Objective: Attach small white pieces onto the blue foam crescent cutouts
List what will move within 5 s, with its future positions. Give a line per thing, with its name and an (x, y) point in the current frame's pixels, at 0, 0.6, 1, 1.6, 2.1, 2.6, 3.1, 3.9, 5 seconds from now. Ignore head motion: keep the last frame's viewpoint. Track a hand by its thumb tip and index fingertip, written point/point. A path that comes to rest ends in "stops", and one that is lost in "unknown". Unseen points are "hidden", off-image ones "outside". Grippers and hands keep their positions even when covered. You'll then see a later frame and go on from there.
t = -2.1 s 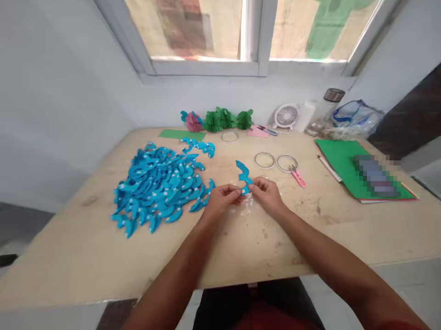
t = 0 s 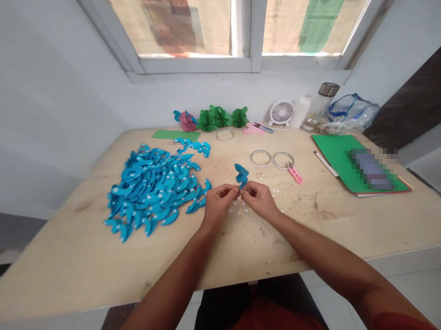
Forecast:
blue double-crescent foam cutout: (242, 176) (243, 177) (243, 178) (242, 178) (249, 182) (251, 183) (231, 173) (236, 175) (243, 175)
left hand: (239, 190)/(240, 192) (240, 191)/(241, 192) (241, 190)/(241, 191) (240, 189)/(240, 190) (240, 191)/(242, 189) (240, 192)/(243, 190) (232, 185)/(233, 187) (234, 187)/(235, 189) (242, 193)/(243, 183)
right hand: (241, 193)/(243, 197) (242, 194)/(244, 198) (243, 195)/(243, 198) (243, 193)/(241, 196) (240, 192)/(240, 196) (242, 192)/(243, 196) (247, 186)/(246, 191) (244, 183)/(244, 192) (244, 184)/(246, 189)

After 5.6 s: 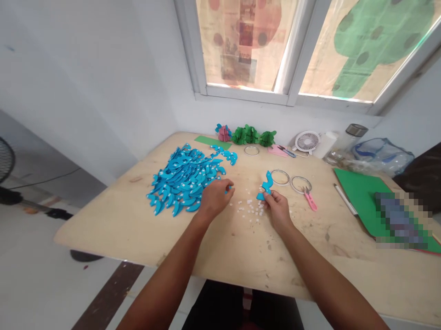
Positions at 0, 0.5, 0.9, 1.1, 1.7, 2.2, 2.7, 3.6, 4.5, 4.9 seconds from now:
blue double-crescent foam cutout: (266, 187) (267, 187) (269, 186) (265, 187) (262, 191) (261, 195) (256, 196) stops
blue double-crescent foam cutout: (224, 197) (227, 196) (239, 189) (248, 190) (256, 195) (253, 197) stops
left hand: (232, 190)/(234, 192) (222, 207)/(223, 204) (240, 202)/(236, 199) (247, 203)/(244, 199) (254, 212)/(251, 197) (254, 195)/(248, 197) (254, 193)/(250, 198) (251, 191)/(249, 197) (248, 194)/(246, 201) (250, 194)/(247, 201)
right hand: (264, 193)/(263, 198) (266, 194)/(264, 200) (268, 193)/(265, 199) (265, 197)/(260, 202) (265, 199)/(260, 206) (262, 204)/(263, 211) (258, 205)/(256, 212) (253, 205)/(252, 210) stops

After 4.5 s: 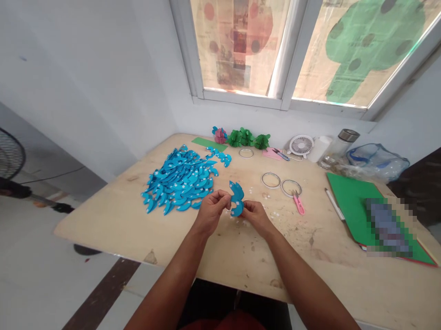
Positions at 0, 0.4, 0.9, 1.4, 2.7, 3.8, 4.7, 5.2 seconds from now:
left hand: (231, 197)/(230, 204) (235, 196)/(232, 203) (235, 197)/(231, 203) (235, 195)/(232, 203) (235, 198)/(233, 203) (235, 198)/(233, 199) (237, 205)/(236, 194) (238, 204)/(238, 197)

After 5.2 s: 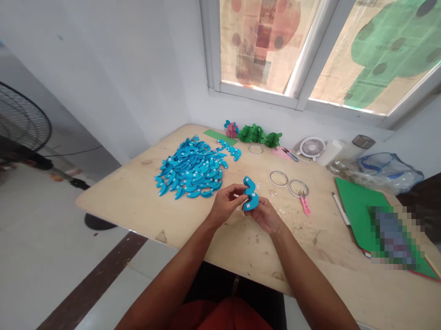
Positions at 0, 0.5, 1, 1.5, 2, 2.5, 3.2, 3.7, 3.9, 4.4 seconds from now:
right hand: (250, 203)/(246, 205) (250, 203)/(246, 206) (247, 205)/(243, 208) (245, 206)/(241, 207) (244, 208)/(239, 208) (244, 207)/(242, 208) (245, 204)/(248, 194) (248, 204)/(245, 196) stops

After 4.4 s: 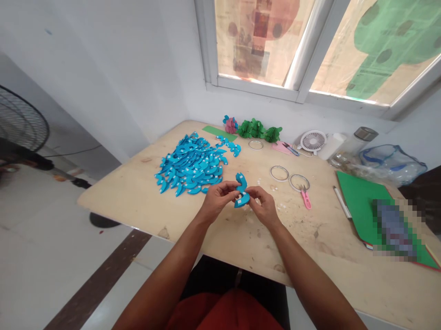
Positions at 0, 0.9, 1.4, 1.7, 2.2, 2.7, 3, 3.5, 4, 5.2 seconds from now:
left hand: (241, 193)/(241, 186) (241, 194)/(241, 188) (240, 193)/(240, 189) (240, 194)/(240, 189) (239, 193)/(238, 188) (243, 195)/(243, 190) (245, 197)/(245, 191) (245, 189)/(242, 183) (252, 183)/(248, 188) (245, 177)/(248, 183)

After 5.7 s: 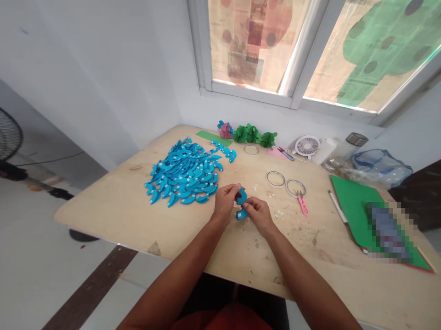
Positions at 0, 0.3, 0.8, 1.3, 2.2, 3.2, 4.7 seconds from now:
blue double-crescent foam cutout: (242, 204) (242, 204) (246, 200) (249, 187) (259, 183) (252, 188) (254, 202)
blue double-crescent foam cutout: (242, 204) (242, 204) (246, 200) (249, 187) (259, 183) (252, 188) (254, 202)
left hand: (241, 185)/(244, 190) (242, 184)/(245, 190) (247, 200)/(245, 203) (249, 187)/(247, 190) (257, 193)/(255, 192) (249, 186)/(249, 185) (255, 198)/(257, 197)
right hand: (243, 204)/(244, 209) (244, 204)/(245, 209) (247, 203)/(247, 207) (253, 196)/(247, 202) (258, 193)/(256, 199) (254, 197)/(253, 205) (259, 198)/(258, 198)

